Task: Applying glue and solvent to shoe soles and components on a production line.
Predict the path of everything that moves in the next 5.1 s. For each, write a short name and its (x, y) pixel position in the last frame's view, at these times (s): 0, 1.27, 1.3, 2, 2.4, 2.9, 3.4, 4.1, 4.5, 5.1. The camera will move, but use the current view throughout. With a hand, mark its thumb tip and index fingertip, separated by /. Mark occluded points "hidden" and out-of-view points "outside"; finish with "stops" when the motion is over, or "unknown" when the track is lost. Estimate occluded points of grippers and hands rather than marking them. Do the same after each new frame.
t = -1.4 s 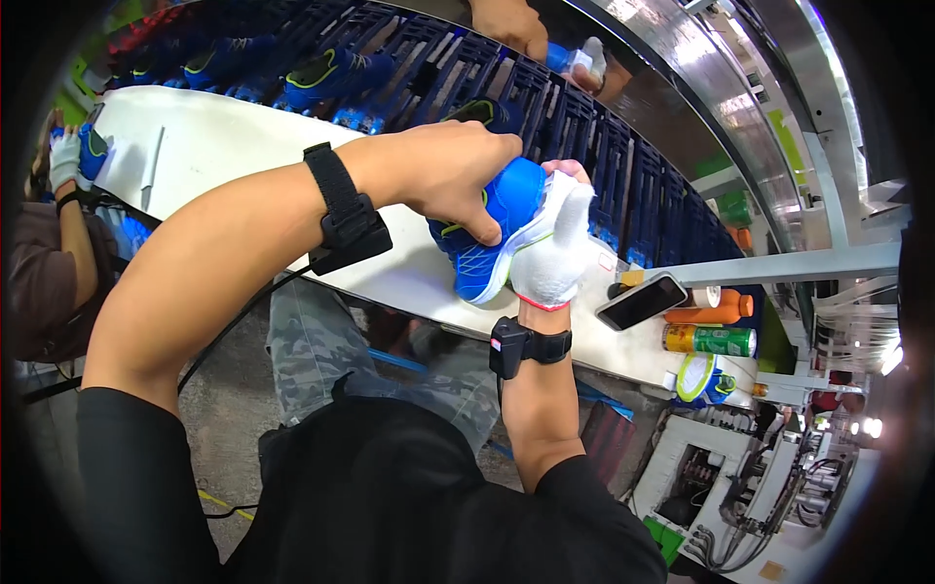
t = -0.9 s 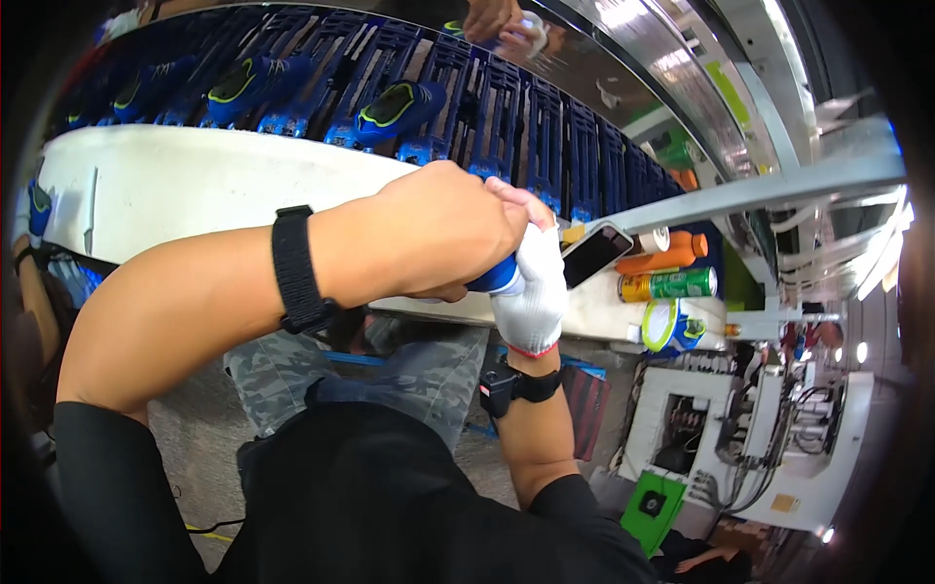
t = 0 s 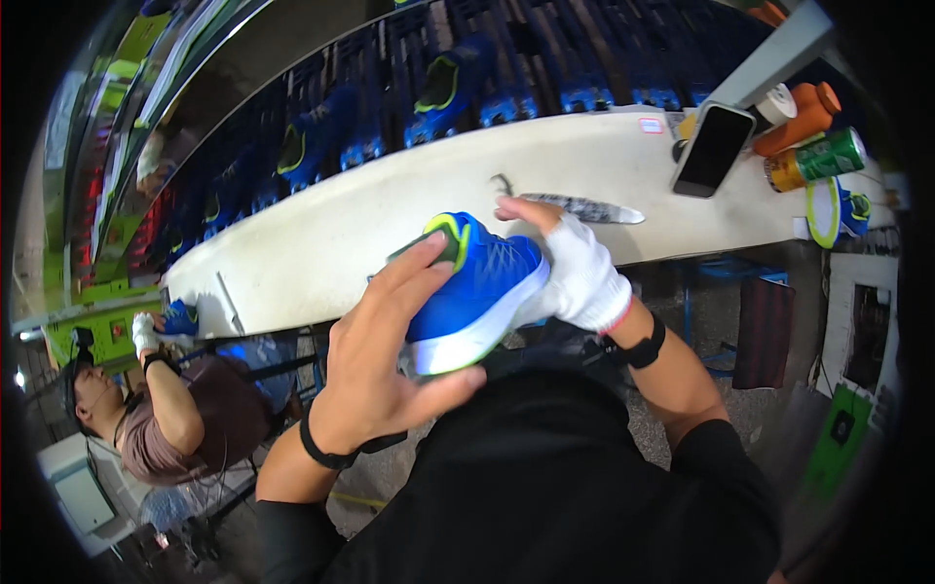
blue shoe upper: (450, 85) (393, 223) (391, 224) (454, 264) (462, 269) (460, 274) (403, 294) (425, 310) (495, 286) (491, 287)
white and lime shoe sole: hidden outside outside (677, 202) (484, 329) (482, 328) (414, 341) (436, 371) (516, 334) (509, 334)
left hand: (473, 364)/(453, 265) (440, 225)/(428, 186) (462, 222)/(456, 177) (448, 307)/(423, 266) (463, 356)/(430, 329) (465, 352)/(417, 338) (423, 372)/(370, 249) (417, 367)/(397, 312) (497, 344)/(462, 318) (480, 346)/(460, 300)

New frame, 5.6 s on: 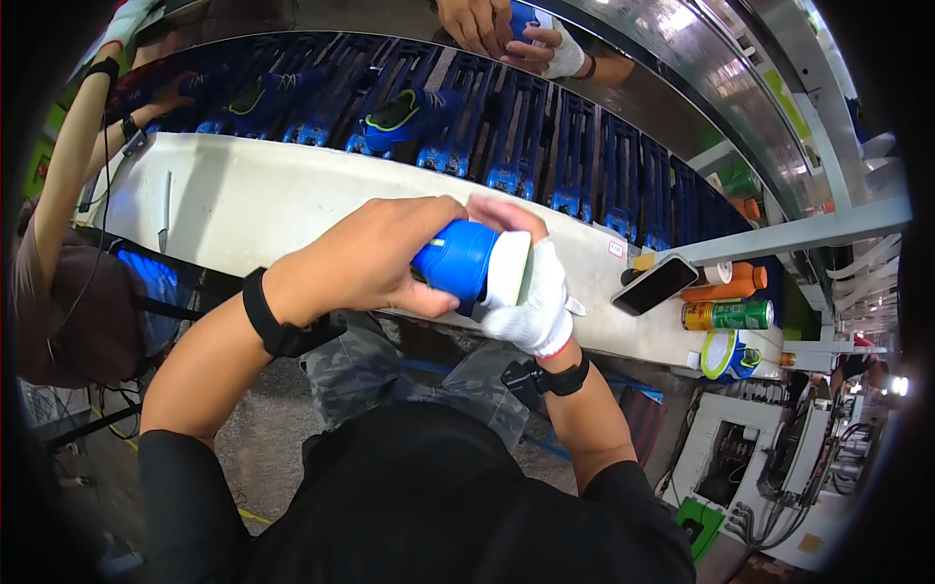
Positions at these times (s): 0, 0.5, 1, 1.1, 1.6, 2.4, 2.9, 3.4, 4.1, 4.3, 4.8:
blue shoe upper: (459, 260) (443, 230) (525, 277) (533, 292) (414, 307) (577, 266) outside hidden hidden hidden hidden
white and lime shoe sole: (507, 270) (502, 232) (564, 260) (570, 282) (413, 347) (569, 305) (777, 32) hidden hidden hidden hidden
blue shoe upper: (409, 117) (409, 117) (409, 117) (409, 117) (409, 117) (433, 107) (377, 229) (339, 234) (452, 278) (438, 283) (471, 295)
white and lime shoe sole: outside outside outside outside outside outside outside outside (634, 129) (669, 205) (487, 349)
left hand: (440, 302)/(459, 227) (433, 263)/(434, 185) (488, 295)/(515, 233) (489, 303)/(524, 246) (389, 378)/(412, 295) (409, 112)/(392, 102) (323, 201)/(318, 227) (409, 273)/(425, 232) (427, 294)/(458, 267) (411, 309)/(429, 274) (454, 364)/(436, 338)
right hand: (465, 300)/(496, 200) (548, 203)/(528, 170) (578, 249)/(557, 198) (576, 251)/(568, 198) (444, 341)/(469, 299) (591, 318)/(661, 253) unknown

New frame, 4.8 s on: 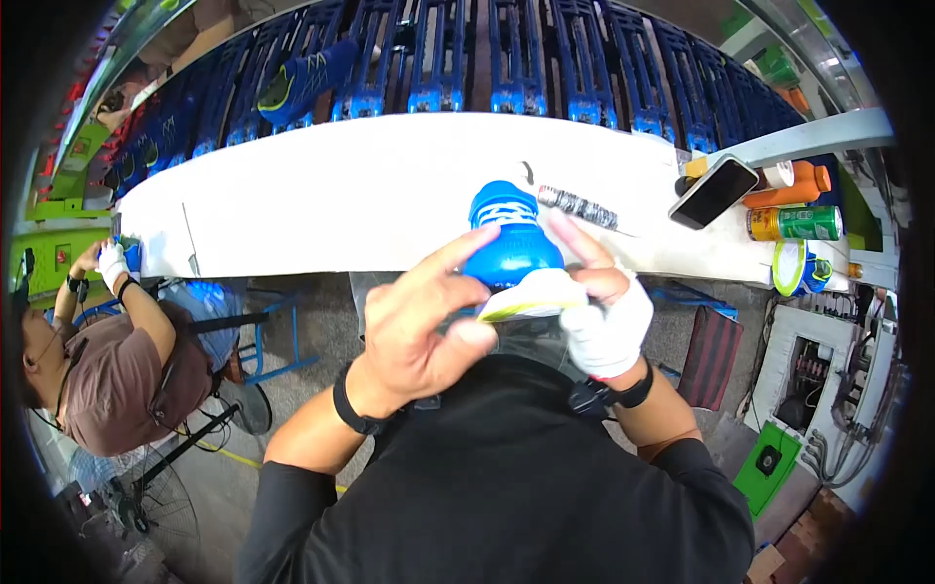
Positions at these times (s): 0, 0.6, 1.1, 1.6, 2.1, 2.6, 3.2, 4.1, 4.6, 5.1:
blue shoe upper: (508, 238) (513, 238) (499, 225) (438, 239) (497, 255) (527, 260) (524, 260) (427, 179) (566, 246) (405, 247)
white and lime shoe sole: (532, 299) (521, 298) (496, 279) (432, 287) (476, 316) (551, 330) (528, 312) (466, 169) (591, 230) (415, 292)
left hand: (501, 320)/(478, 293) (517, 319)/(471, 288) (465, 298)/(473, 244) (431, 329)/(402, 222) (477, 331)/(471, 257) (537, 334)/(499, 322) (455, 282)/(462, 250) (440, 223)/(407, 145) (514, 260)/(531, 195) (391, 346)/(391, 228)
right hand: (555, 308)/(565, 286) (515, 319)/(562, 291) (484, 300)/(547, 293) (474, 298)/(496, 272) (502, 320)/(548, 228) (514, 367)/(549, 290) (588, 302)/(594, 281) (508, 143)/(499, 88) (605, 186)/(572, 122) (444, 296)/(463, 229)

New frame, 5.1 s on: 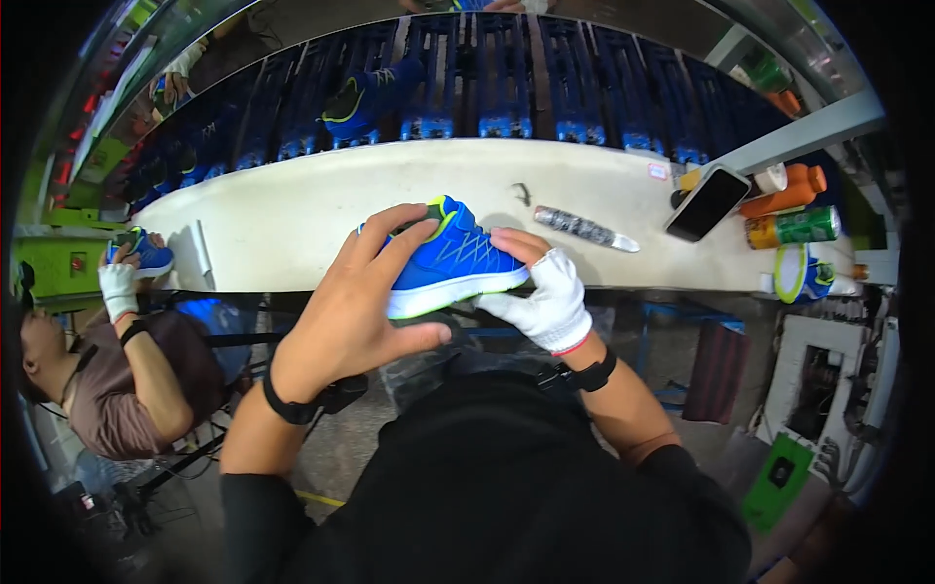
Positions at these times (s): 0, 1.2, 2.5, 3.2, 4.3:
blue shoe upper: (370, 99) (402, 92) (409, 213) (518, 253) (511, 246)
white and lime shoe sole: hidden hidden outside (645, 211) (513, 308)
left hand: (433, 342)/(440, 234) (372, 107)/(354, 100) (400, 241)/(390, 169) (525, 293)/(535, 258) (507, 307)/(461, 291)

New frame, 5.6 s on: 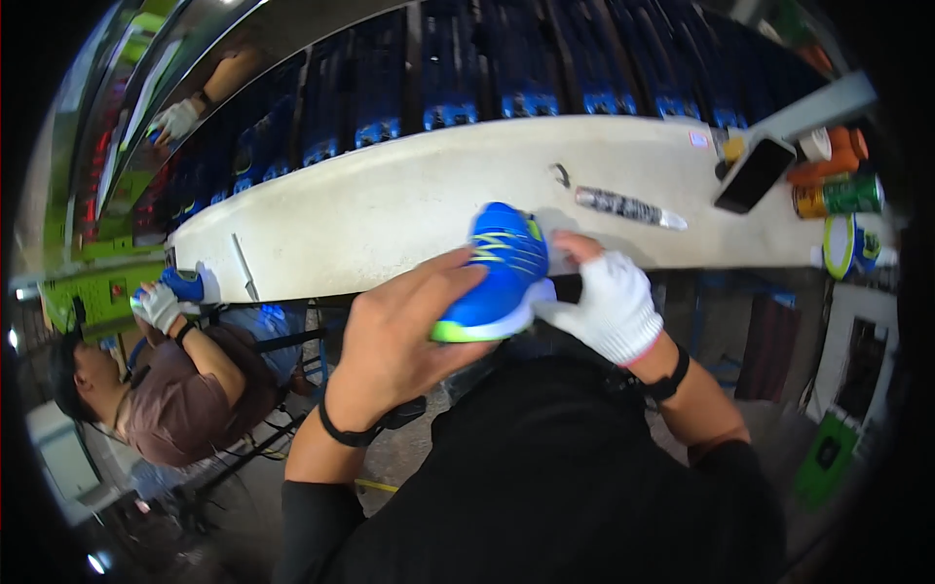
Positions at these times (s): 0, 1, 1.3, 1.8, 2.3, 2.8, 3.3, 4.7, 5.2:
blue shoe upper: (497, 270) (574, 264) (519, 255) (471, 210) (537, 202) (513, 186) (433, 264) (588, 251) (709, 75)
white and lime shoe sole: (494, 324) (588, 317) (543, 301) (539, 187) (578, 171) (553, 186) (426, 318) (584, 295) (674, 182)
blue shoe upper: (270, 136) (270, 136) (270, 136) (270, 136) (270, 136) (270, 136) (270, 136) (304, 134) (362, 133)
left hand: (490, 331)/(484, 266) (565, 324)/(539, 292) (482, 300)/(473, 244) (484, 259)/(457, 165) (527, 231)/(509, 158) (501, 199)/(514, 112) (436, 341)/(426, 240) (314, 140)/(284, 102) (344, 171)/(328, 127)
right hand: (543, 308)/(561, 250) (581, 335)/(611, 294) (661, 195)/(629, 205) (552, 162)/(537, 109) (592, 159)/(551, 110) (552, 108)/(520, 79) (462, 312)/(484, 311) (599, 325)/(667, 224) (817, 275)/(865, 145)

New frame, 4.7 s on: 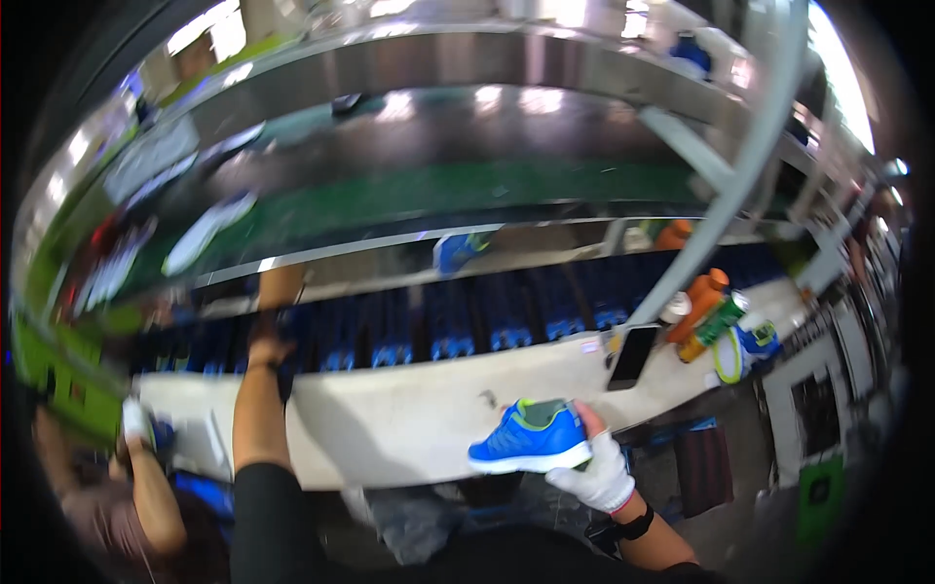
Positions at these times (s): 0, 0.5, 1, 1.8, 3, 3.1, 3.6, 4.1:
blue shoe upper: (529, 434) (581, 328) hidden hidden hidden hidden hidden hidden
white and lime shoe sole: (532, 461) (570, 381) hidden hidden hidden hidden hidden hidden
blue shoe upper: (280, 339) (343, 357) (379, 455) (363, 452) (516, 430) (523, 431) (514, 436) (513, 441)
white and lime shoe sole: (207, 234) (207, 234) (207, 234) (246, 218) (581, 409) (578, 411) (529, 469) (528, 470)
left hand: (289, 347)/(268, 304) (332, 383)/(319, 343) (390, 423)/(375, 400) (351, 430)/(353, 423) (486, 452)/(474, 422) (486, 458)/(491, 430) (521, 484)/(497, 473) (524, 488)/(492, 479)
right hand: (546, 477)/(578, 403) (647, 389)/(670, 313) unknown

